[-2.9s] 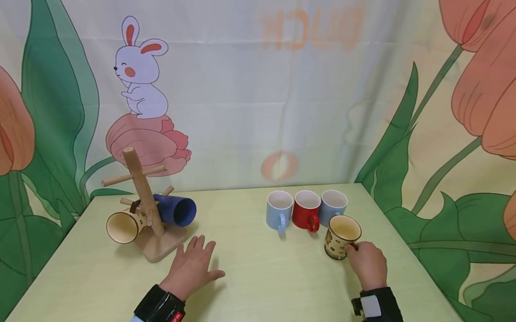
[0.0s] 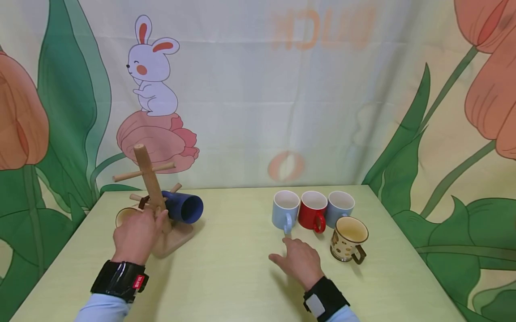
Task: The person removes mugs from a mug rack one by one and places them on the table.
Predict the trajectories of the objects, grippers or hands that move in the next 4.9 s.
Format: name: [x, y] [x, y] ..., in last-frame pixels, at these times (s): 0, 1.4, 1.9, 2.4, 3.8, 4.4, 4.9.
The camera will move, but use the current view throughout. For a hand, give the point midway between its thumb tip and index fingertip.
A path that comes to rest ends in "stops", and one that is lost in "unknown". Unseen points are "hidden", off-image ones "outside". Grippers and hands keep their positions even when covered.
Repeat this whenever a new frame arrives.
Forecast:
cream patterned mug with brown handle: [131, 218] [153, 224] [147, 225] [147, 225] [157, 228] [168, 229] [174, 226]
dark blue mug: [184, 207] [190, 203] [189, 202] [189, 203] [185, 197] [177, 196] [172, 196]
wooden mug rack: [156, 199] [165, 199] [165, 199] [164, 199] [167, 197] stops
left hand: [164, 210] [160, 202] [150, 197] [152, 198] [155, 206] [160, 210] [165, 211]

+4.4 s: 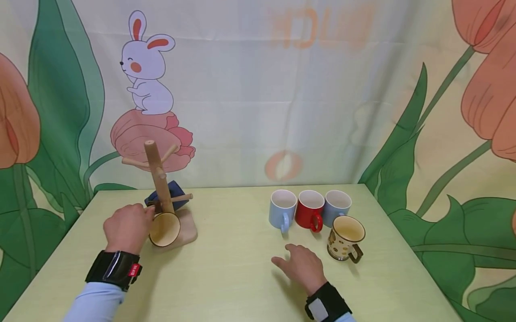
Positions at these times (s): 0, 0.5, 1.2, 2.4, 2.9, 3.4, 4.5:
left hand: [155, 210] [160, 211] [159, 210] [169, 227] [171, 224] [170, 223] [163, 232]

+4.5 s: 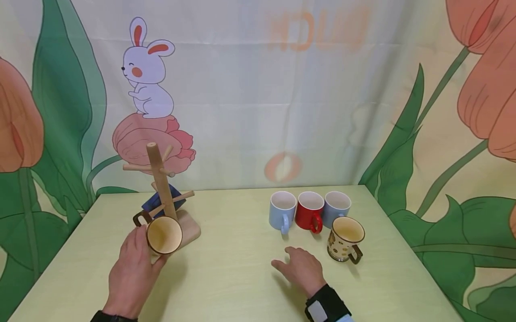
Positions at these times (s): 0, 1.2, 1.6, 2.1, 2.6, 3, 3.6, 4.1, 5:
cream patterned mug with brown handle: [163, 236] [229, 252] [245, 273] [253, 286] [254, 292] [244, 284] [247, 257] [264, 245] [307, 241]
left hand: [164, 234] [229, 239] [242, 256] [249, 268] [248, 270] [237, 256] [232, 234] [212, 238] [208, 246]
right hand: [271, 247] [270, 245] [265, 245] [256, 252] [257, 262] [257, 264] [257, 250] [266, 244] [302, 242]

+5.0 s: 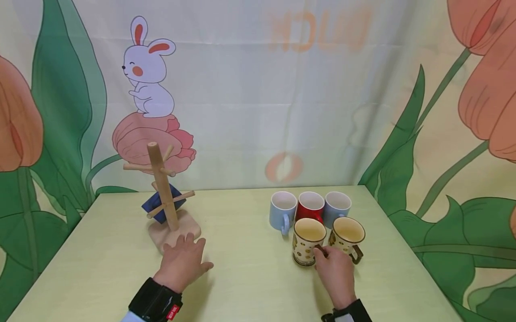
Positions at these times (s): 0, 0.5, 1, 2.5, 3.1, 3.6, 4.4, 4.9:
left hand: [208, 246] [207, 252] [207, 253] [197, 250] [168, 235] [159, 217] [165, 214] [179, 211]
right hand: [303, 242] [309, 240] [309, 240] [290, 227] [270, 258] [270, 261] stops

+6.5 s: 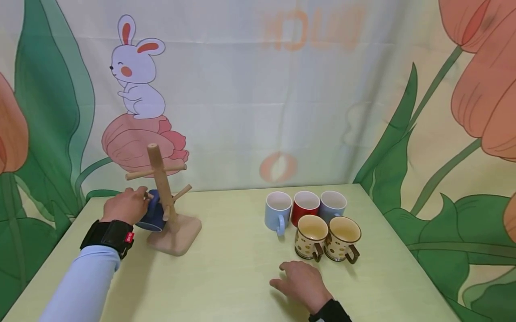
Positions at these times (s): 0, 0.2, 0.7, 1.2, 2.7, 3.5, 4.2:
dark blue mug: [152, 213] [150, 214] [151, 212] [150, 220] [156, 230] [149, 228] [148, 228]
left hand: [156, 193] [156, 192] [154, 194] [150, 199] [154, 207] [135, 218] [142, 223]

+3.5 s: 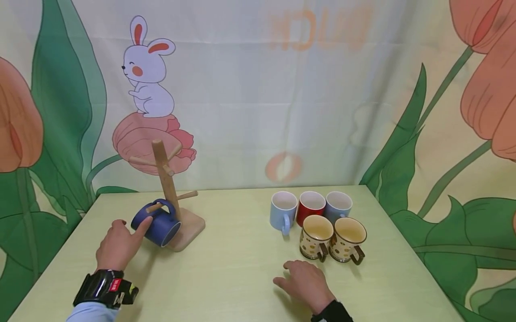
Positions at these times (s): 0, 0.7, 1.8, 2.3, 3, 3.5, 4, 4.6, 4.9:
dark blue mug: [156, 224] [156, 224] [156, 225] [153, 224] [140, 228] [138, 238] [153, 242] [206, 238] [227, 239]
left hand: [143, 215] [149, 219] [157, 213] [154, 213] [142, 217] [140, 223] [153, 227] [204, 221] [224, 225]

